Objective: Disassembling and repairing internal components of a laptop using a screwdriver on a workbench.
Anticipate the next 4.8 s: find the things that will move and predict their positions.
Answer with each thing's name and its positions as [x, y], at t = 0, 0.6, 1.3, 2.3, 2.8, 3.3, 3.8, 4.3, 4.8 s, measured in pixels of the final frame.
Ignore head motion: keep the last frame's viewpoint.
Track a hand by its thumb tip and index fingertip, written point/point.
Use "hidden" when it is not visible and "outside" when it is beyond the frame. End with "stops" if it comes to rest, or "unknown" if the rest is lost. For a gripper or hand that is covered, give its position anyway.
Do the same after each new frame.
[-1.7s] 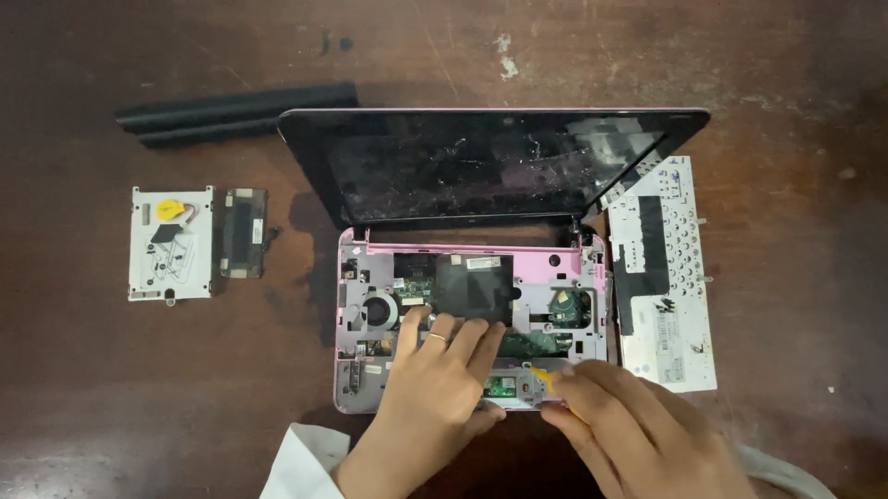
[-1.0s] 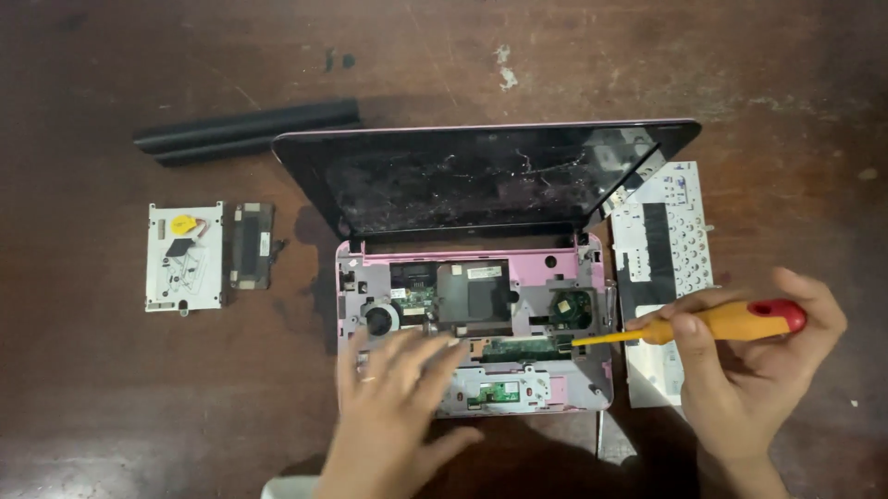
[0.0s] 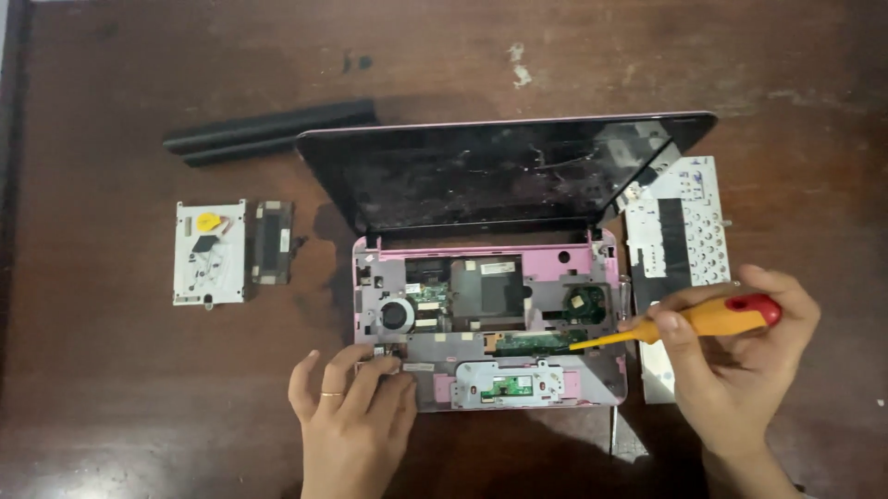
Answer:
yellow screwdriver with red cap: [687, 323] [667, 325] [643, 364] [567, 425] [584, 429] [603, 433] [656, 410] [691, 364] [666, 390]
tiny screw: hidden [520, 385] [507, 384] [497, 367] [496, 364] [497, 369] [505, 372] hidden hidden
left hand: [408, 376]/[406, 387] [518, 379]/[520, 380] [504, 381]/[504, 376] [499, 357]/[508, 358] [495, 360]/[503, 358] [497, 363]/[502, 358] [509, 374]/[509, 367] [562, 406]/[556, 388] [557, 408]/[554, 373]
right hand: [668, 314]/[744, 280] [681, 323]/[712, 268] [659, 362]/[690, 335] [604, 476]/[584, 432] unknown

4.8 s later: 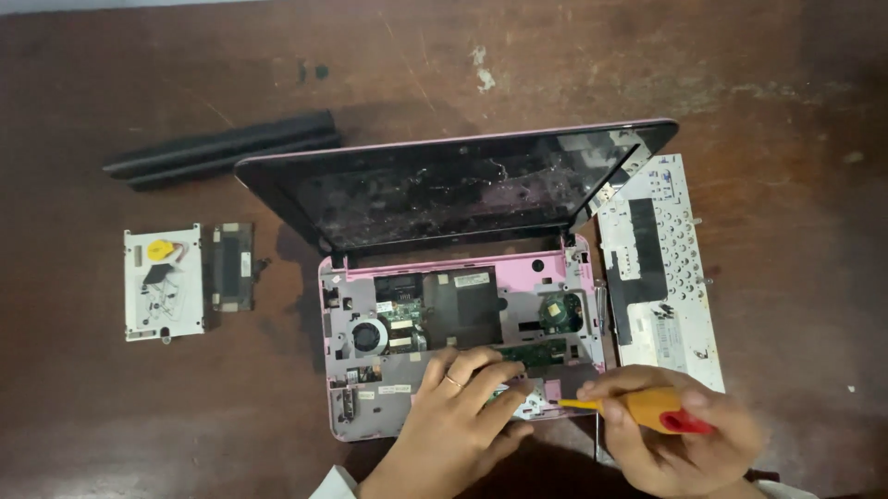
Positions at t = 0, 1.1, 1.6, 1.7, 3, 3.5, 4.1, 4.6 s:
yellow screwdriver with red cap: [638, 406] [601, 416] [590, 431] [595, 435] [581, 435] [589, 430] [603, 421] [605, 436]
right hand: [610, 410]/[676, 387] [578, 417]/[614, 401] [629, 480]/[599, 445] [624, 480]/[603, 459] [594, 475]/[598, 448] outside/[608, 470] [609, 454]/[606, 455] [608, 438]/[620, 435]

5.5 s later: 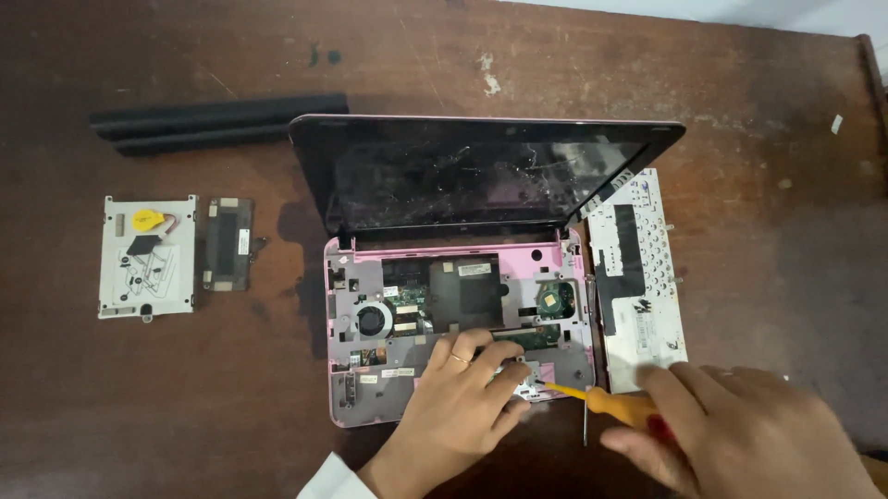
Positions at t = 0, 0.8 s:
right hand: [615, 435]/[666, 403] [610, 436]/[683, 432]

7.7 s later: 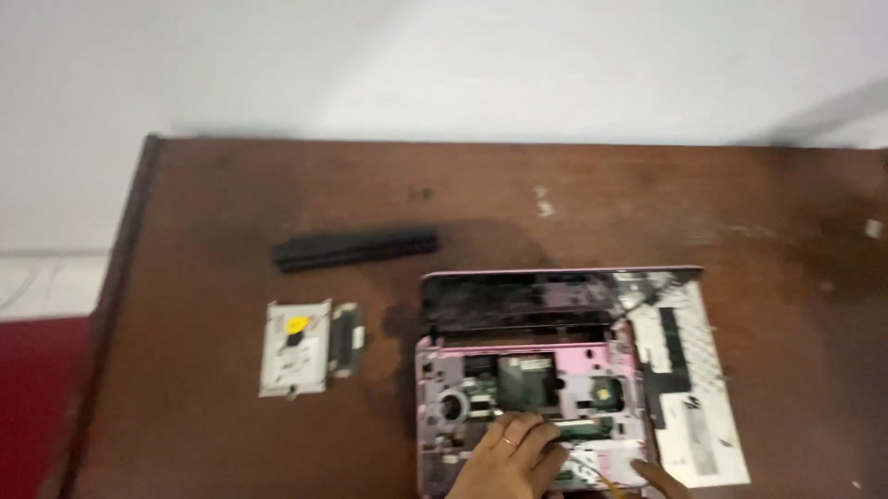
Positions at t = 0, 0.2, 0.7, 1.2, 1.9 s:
yellow screwdriver with red cap: [615, 488] outside [631, 480] [626, 479] [626, 473]
left hand: [571, 485]/[563, 444] [606, 483]/[598, 441] [605, 476]/[600, 428] [600, 475]/[595, 432] [600, 476]/[594, 432]
right hand: [630, 494]/[624, 464] outside [632, 481]/[656, 454] outside outside/[642, 484]

